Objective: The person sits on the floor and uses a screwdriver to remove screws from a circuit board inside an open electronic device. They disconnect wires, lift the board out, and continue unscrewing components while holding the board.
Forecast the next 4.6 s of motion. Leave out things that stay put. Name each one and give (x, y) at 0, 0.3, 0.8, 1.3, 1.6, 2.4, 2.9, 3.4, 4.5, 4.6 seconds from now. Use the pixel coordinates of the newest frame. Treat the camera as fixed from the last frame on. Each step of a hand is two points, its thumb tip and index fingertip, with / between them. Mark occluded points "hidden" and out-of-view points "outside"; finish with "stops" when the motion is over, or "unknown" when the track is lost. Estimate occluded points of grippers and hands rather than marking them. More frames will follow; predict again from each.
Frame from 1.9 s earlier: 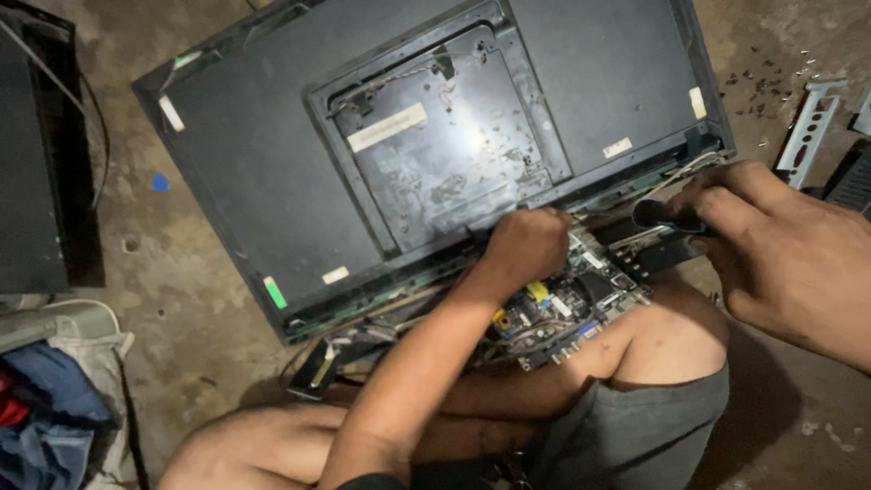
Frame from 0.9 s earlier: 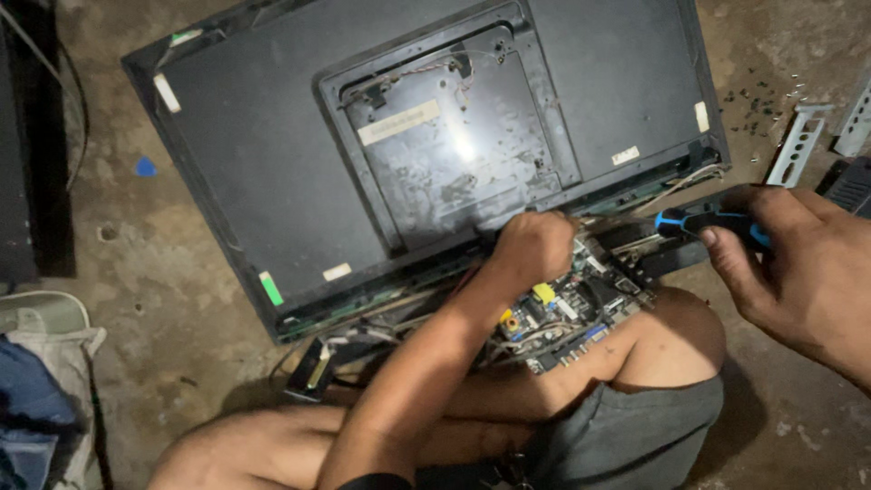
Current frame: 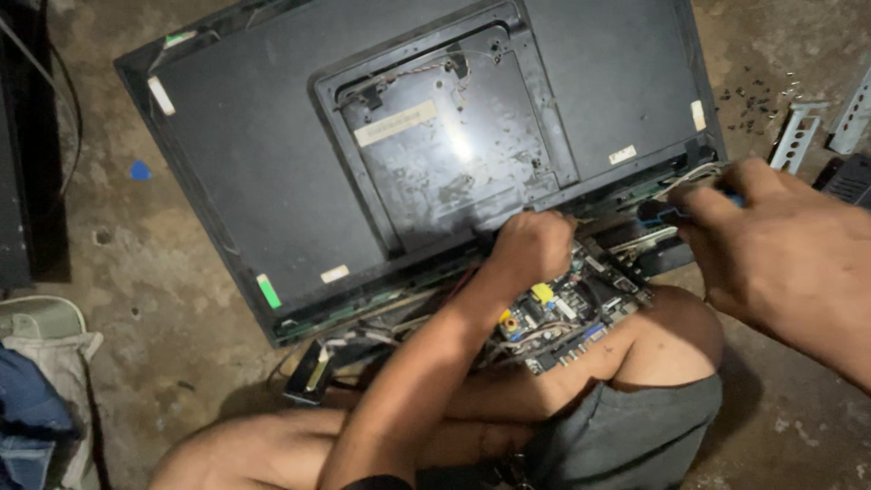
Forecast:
blue and black screwdriver: (653, 212) (644, 222) (646, 228) (626, 243) (627, 234) (638, 247) (635, 249) (620, 236) (653, 239) (659, 235)
circuit board with ports: (572, 305) (571, 304) (564, 292) (546, 280) (540, 274) (545, 279) (543, 277) (541, 275) (550, 283) (550, 283)
left hand: (565, 239)/(566, 236) (560, 243)/(564, 234) (583, 231)/(573, 211) (581, 216)/(566, 201) (561, 209)/(556, 195) (567, 213)/(564, 198) (572, 223)/(556, 207) (567, 211)/(556, 199) (566, 225)/(560, 206) (566, 228)/(560, 207)
right hand: (684, 230)/(689, 190) (687, 273)/(650, 212) (655, 275)/(643, 220) (656, 252)/(643, 209) (642, 235)/(658, 206) (645, 253)/(648, 188) (660, 270)/(618, 235) (629, 245)/(649, 199) (688, 274)/(666, 232) (701, 272)/(682, 229)

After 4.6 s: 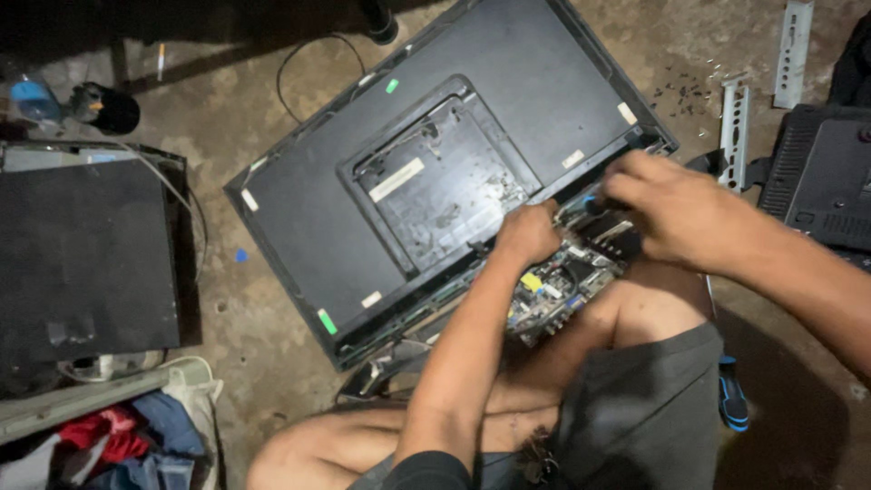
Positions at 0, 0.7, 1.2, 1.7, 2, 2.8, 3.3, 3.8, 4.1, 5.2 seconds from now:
blue and black screwdriver: (596, 204) (664, 154) (717, 238) (749, 240) (596, 210) (641, 224) (648, 234) (654, 244) (651, 249) (641, 245)
circuit board with ports: (558, 284) (562, 289) (563, 289) (561, 289) (560, 286) (560, 288) (560, 296) (564, 301) (559, 300) (555, 299)
left hand: (558, 232)/(551, 217) (556, 226)/(553, 213) (561, 211)/(555, 214) (551, 229)/(551, 223) (548, 239)/(552, 223) (542, 241)/(550, 237) (540, 233)/(543, 232) (542, 213)/(546, 212) stops
right hand: (641, 226)/(610, 195) (692, 133)/(704, 120) (710, 147)/(710, 175) (647, 175)/(650, 169) (595, 216)/(583, 202) (560, 214)/(568, 221) (554, 224)/(579, 220) (568, 221)/(585, 220) (567, 220)/(581, 216) (557, 218)/(582, 214)

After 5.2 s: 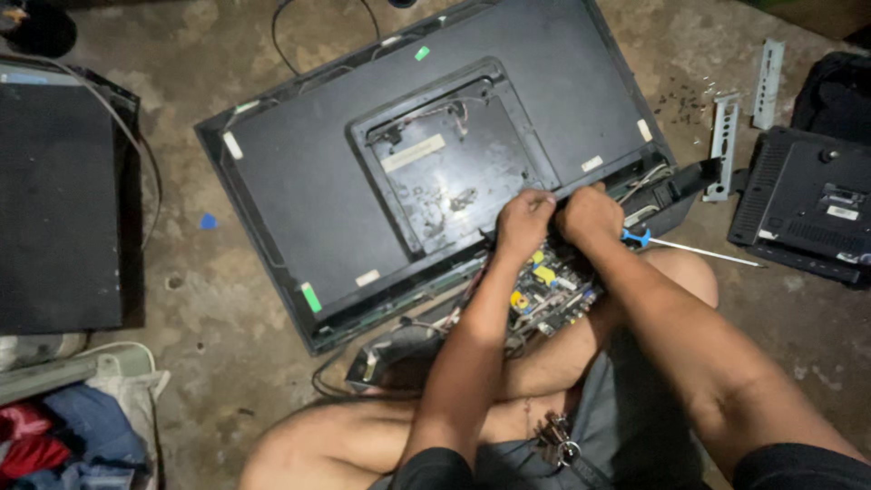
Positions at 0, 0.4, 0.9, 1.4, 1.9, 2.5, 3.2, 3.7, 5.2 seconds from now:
blue and black screwdriver: (637, 238) (635, 240) (637, 236) (666, 220) (707, 197) (644, 193) (623, 177) (614, 181) (685, 213)
circuit board with ports: (554, 286) (553, 287) (552, 284) (572, 282) (571, 279) stops
left hand: (551, 200)/(551, 198) (549, 202)/(550, 199) (551, 199)/(551, 195) (556, 233)/(558, 221) (559, 239)/(569, 215) (554, 238)/(565, 215) (552, 238)/(567, 215) (554, 240)/(561, 215) (566, 208)/(563, 213)
right hand: (561, 208)/(582, 206) (555, 206)/(586, 203) (563, 203)/(583, 205) (715, 113)/(723, 123) (791, 186)/(743, 187) (749, 178)/(704, 193) (686, 158)/(658, 173) (624, 195)/(648, 169) (709, 233)/(710, 213)

